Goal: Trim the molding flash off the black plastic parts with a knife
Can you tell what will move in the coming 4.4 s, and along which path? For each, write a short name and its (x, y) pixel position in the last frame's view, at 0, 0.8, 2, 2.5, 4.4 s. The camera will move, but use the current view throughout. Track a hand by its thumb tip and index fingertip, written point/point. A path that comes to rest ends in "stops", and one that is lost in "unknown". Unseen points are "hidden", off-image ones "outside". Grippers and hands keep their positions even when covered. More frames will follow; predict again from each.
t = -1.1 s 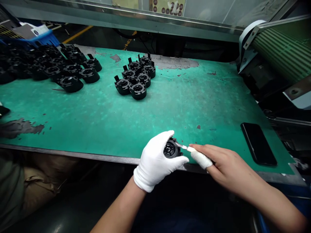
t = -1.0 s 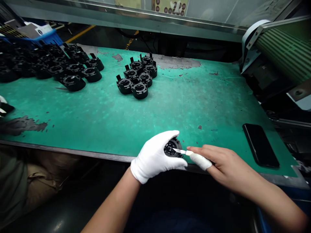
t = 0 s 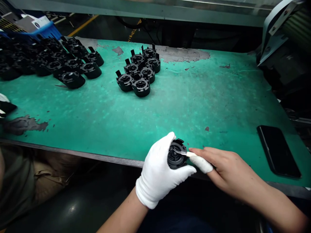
left hand: (193, 169)/(172, 135) (193, 170)/(171, 136) (195, 172)/(173, 136) (197, 175)/(176, 137) (190, 166)/(174, 138)
right hand: (203, 161)/(188, 152) (204, 157)/(191, 148) (204, 167)/(198, 171) (210, 165)/(204, 171) (210, 155)/(198, 154)

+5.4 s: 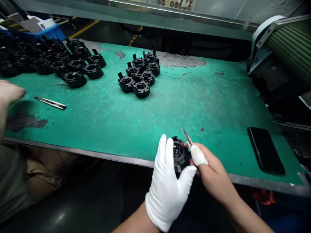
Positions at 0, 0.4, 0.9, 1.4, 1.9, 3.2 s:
round black plastic part: (180, 154) (186, 149) (186, 149) (185, 150) (181, 151) (182, 153)
metal trimming knife: (190, 141) (202, 147) (200, 158) (217, 141) (196, 140) (197, 163)
left hand: (189, 167)/(171, 141) (197, 170)/(174, 136) (198, 161)/(184, 136) (200, 164)/(181, 148) (193, 197)/(167, 161) (195, 168)/(181, 140)
right hand: (194, 148)/(186, 142) (214, 155)/(201, 149) (216, 168)/(200, 160) (230, 155)/(216, 148) (204, 150)/(196, 147) (211, 178)/(197, 167)

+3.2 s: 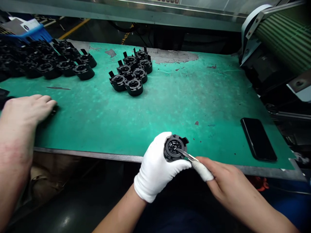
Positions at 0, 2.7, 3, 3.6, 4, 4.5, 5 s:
round black plastic part: (175, 148) hidden (174, 147) (175, 147) (173, 147) (168, 146) (170, 147)
metal trimming knife: (191, 157) (195, 153) (192, 160) (194, 155) (198, 152) (188, 152) (189, 150)
right hand: (205, 170)/(192, 161) (206, 170)/(193, 156) (210, 171)/(193, 159) (211, 166)/(195, 154) (212, 160)/(197, 153) (200, 154)/(187, 152) (201, 153)/(189, 150)

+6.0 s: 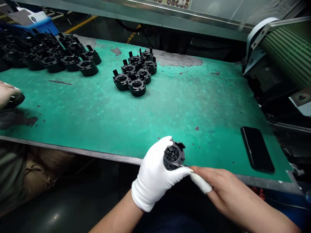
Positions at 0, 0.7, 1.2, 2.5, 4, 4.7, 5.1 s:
round black plastic part: (173, 156) (174, 156) (174, 157) (164, 147) (167, 150) (165, 152) (166, 153)
metal trimming knife: (189, 170) (187, 164) (187, 168) (178, 147) (177, 149) (186, 158) (180, 162)
left hand: (188, 173)/(172, 142) (189, 171)/(175, 142) (190, 173)/(174, 142) (169, 155)/(162, 130) (173, 154)/(164, 134) (168, 163)/(165, 133) (175, 164)/(164, 133)
right hand: (203, 181)/(185, 172) (202, 177)/(185, 166) (204, 179)/(184, 170) (195, 154)/(180, 145) (191, 156)/(179, 146) (201, 168)/(185, 157) (199, 176)/(177, 161)

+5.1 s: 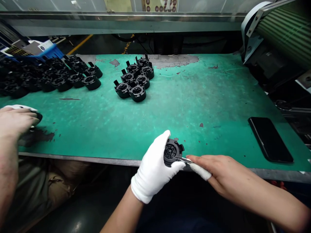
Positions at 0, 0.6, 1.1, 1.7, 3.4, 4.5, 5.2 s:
round black plastic part: (173, 153) (172, 153) (172, 153) (174, 152) (171, 152) (159, 148) (158, 147)
metal trimming knife: (188, 161) (186, 163) (185, 159) (187, 158) hidden (179, 149) (178, 147)
left hand: (183, 163)/(168, 134) (183, 169)/(173, 133) (182, 169)/(174, 134) (186, 167)/(173, 134) (180, 160)/(162, 139) (169, 155)/(152, 132) (167, 153)/(151, 131)
right hand: (208, 173)/(184, 160) (208, 171)/(184, 163) (204, 167)/(185, 158) (195, 168)/(185, 167) unknown

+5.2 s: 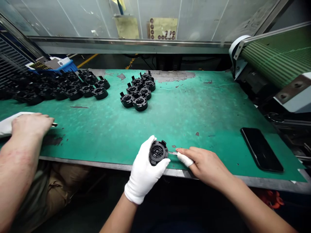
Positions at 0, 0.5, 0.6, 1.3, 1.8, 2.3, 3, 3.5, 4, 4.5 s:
round black plastic part: (158, 153) (171, 180) (169, 183) (170, 178) (171, 177) (170, 178) (178, 193) (171, 180) (168, 180) (168, 180)
metal trimming knife: (177, 153) (194, 180) (188, 186) (182, 180) (179, 178) (190, 191) (179, 169) (181, 182) (179, 179) (178, 182)
left hand: (166, 159)/(153, 138) (160, 174)/(161, 157) (162, 176)/(161, 162) (166, 176)/(168, 171) (166, 178)/(170, 171) (168, 176)/(168, 171) (177, 201)/(175, 170) (172, 182)/(172, 170) (172, 182)/(171, 182) (172, 181)/(172, 182)
right hand: (188, 160)/(176, 152) (178, 190)/(172, 170) (178, 192)/(171, 176) (186, 182)/(182, 196) (182, 178)/(180, 195) (181, 191)/(177, 174) (185, 186)/(170, 190) (184, 184)/(182, 202) (182, 180)/(179, 197) (181, 183)/(175, 194)

